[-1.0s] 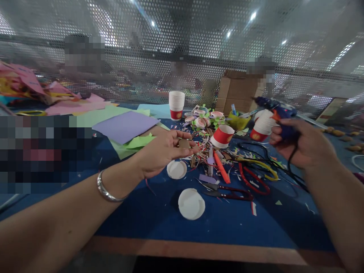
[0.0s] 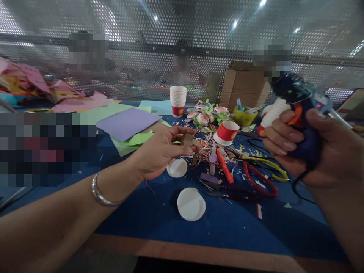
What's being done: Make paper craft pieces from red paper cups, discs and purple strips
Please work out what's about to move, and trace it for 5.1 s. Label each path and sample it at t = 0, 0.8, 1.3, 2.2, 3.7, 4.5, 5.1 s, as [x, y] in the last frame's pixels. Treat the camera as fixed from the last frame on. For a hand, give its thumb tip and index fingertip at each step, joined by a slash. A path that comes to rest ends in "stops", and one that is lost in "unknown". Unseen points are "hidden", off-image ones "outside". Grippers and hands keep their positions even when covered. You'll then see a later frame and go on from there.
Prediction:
blue hot glue gun: [299, 102] [245, 140] [240, 142] [241, 143] [277, 122] hidden hidden
purple paper strip: [213, 158] [213, 158] [213, 158] [213, 158] [213, 158] [213, 158] [222, 151]
single red paper cup: [226, 133] [226, 133] [226, 133] [226, 133] [226, 133] [212, 135] [198, 128]
left hand: [195, 151]/[194, 133] [195, 153]/[196, 134] [196, 157]/[199, 138] [196, 154]/[198, 137] [196, 151]/[196, 133] [197, 155]/[201, 136] [199, 157]/[200, 137]
right hand: [298, 112]/[291, 123] [229, 153]/[229, 162] [226, 157]/[231, 168] [229, 155]/[233, 168] [258, 127]/[267, 137] [235, 147]/[238, 147] [223, 155]/[218, 148]

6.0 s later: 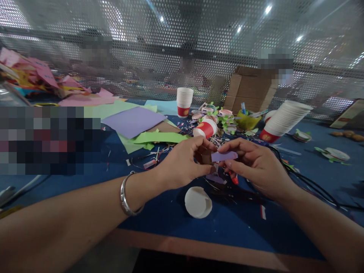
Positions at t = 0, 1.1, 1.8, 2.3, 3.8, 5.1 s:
brown cardboard disc: [206, 157] [209, 157] [211, 163] [212, 163] [218, 160] [214, 154]
purple paper strip: [224, 156] [225, 158] [227, 163] [229, 164] [233, 169] [223, 160]
left hand: [217, 171]/[216, 153] [219, 163]/[216, 148] [217, 175]/[220, 153] [216, 175]/[222, 155] [215, 143]/[206, 150] [217, 161]/[220, 151]
right hand: [225, 161]/[219, 156] [221, 165]/[216, 155] [216, 163]/[215, 164] [217, 165]/[216, 166] [225, 156]/[229, 164] [218, 163]/[223, 166]

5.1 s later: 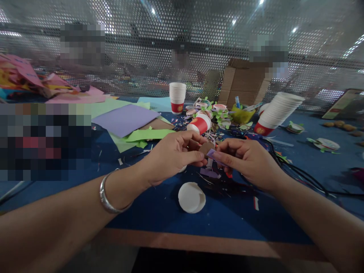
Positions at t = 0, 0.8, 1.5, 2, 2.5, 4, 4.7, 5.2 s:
blue hot glue gun: [257, 139] [257, 139] [257, 139] [257, 139] hidden hidden [267, 121] [255, 130]
brown cardboard disc: [206, 149] [205, 151] [209, 159] [202, 147] [188, 126] [191, 128] [195, 132] [194, 134]
purple paper strip: [214, 155] [218, 162] [212, 146] [199, 133] [178, 117] [179, 120] [184, 124] [185, 124]
left hand: [209, 156]/[212, 146] [208, 162]/[209, 145] [211, 160]/[206, 155] [203, 148]/[197, 147] [188, 128]/[181, 129] [190, 131]/[185, 132] [193, 135]/[188, 135] [193, 135]/[187, 136]
right hand: [209, 158]/[215, 161] [216, 151]/[213, 147] [213, 163]/[212, 162] [213, 168]/[211, 169] [231, 144]/[230, 144] unknown

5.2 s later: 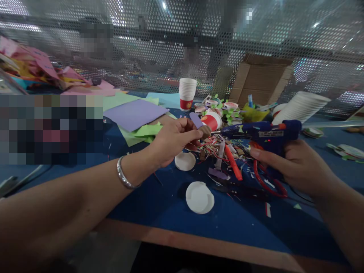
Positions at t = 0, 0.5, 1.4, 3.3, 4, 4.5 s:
blue hot glue gun: [277, 130] [263, 138] [262, 138] hidden [274, 141] [274, 141]

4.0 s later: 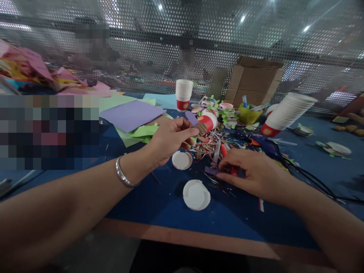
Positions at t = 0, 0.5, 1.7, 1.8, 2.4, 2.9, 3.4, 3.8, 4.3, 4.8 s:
brown cardboard disc: [200, 129] [203, 130] [210, 138] [210, 138] [209, 143] [210, 145] [211, 147] [211, 147] [213, 149] [210, 140]
purple paper strip: [191, 118] [193, 120] [199, 129] [199, 129] [198, 135] [199, 136] [201, 138] [201, 138] [202, 140] [198, 133]
purple paper strip: [213, 172] [211, 173] [219, 147] [218, 147] [218, 149] [217, 151] [217, 153] [217, 153] [218, 154] [219, 147]
left hand: [199, 131]/[193, 132] [202, 133]/[195, 136] [207, 141]/[207, 140] [209, 142]/[207, 141] [212, 149]/[211, 148] [210, 151]/[211, 150] [212, 154]/[212, 151] [214, 154]/[213, 151] [215, 155]/[213, 153] [213, 147]/[209, 146]
right hand: [219, 173]/[220, 171] [218, 173]/[219, 173] [222, 152]/[222, 154] [221, 152]/[222, 155] [220, 152]/[222, 157] [218, 155]/[220, 159] [216, 153]/[220, 163] [217, 153]/[218, 164] [217, 154]/[219, 165] [224, 148]/[226, 149]

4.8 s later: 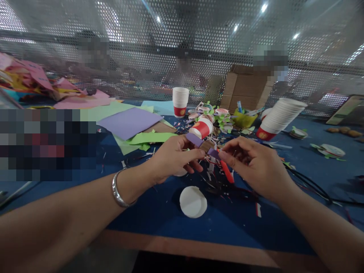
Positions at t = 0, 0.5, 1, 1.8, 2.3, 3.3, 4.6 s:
brown cardboard disc: [206, 146] [212, 149] [213, 156] [219, 147] [225, 137] [213, 125] [201, 141]
purple paper strip: [194, 140] [197, 144] [197, 154] [204, 146] [210, 134] [198, 121] [186, 142]
purple paper strip: [214, 153] [224, 153] [221, 158] [229, 148] [234, 140] [223, 128] [209, 142]
small white paper cup base: [181, 173] [181, 173] [181, 173] [171, 152] [196, 136] [188, 134] [196, 136]
left hand: [209, 153]/[206, 153] [210, 154]/[205, 151] [200, 155]/[204, 145] [169, 162]/[174, 146] [202, 151]/[191, 130] [191, 135]/[188, 133] [201, 144]/[195, 139]
right hand: [219, 154]/[222, 155] [225, 147]/[223, 147] [221, 152]/[220, 154] [230, 145]/[230, 145] [237, 137]/[238, 137] [225, 124]/[227, 126] [209, 140]/[211, 143]

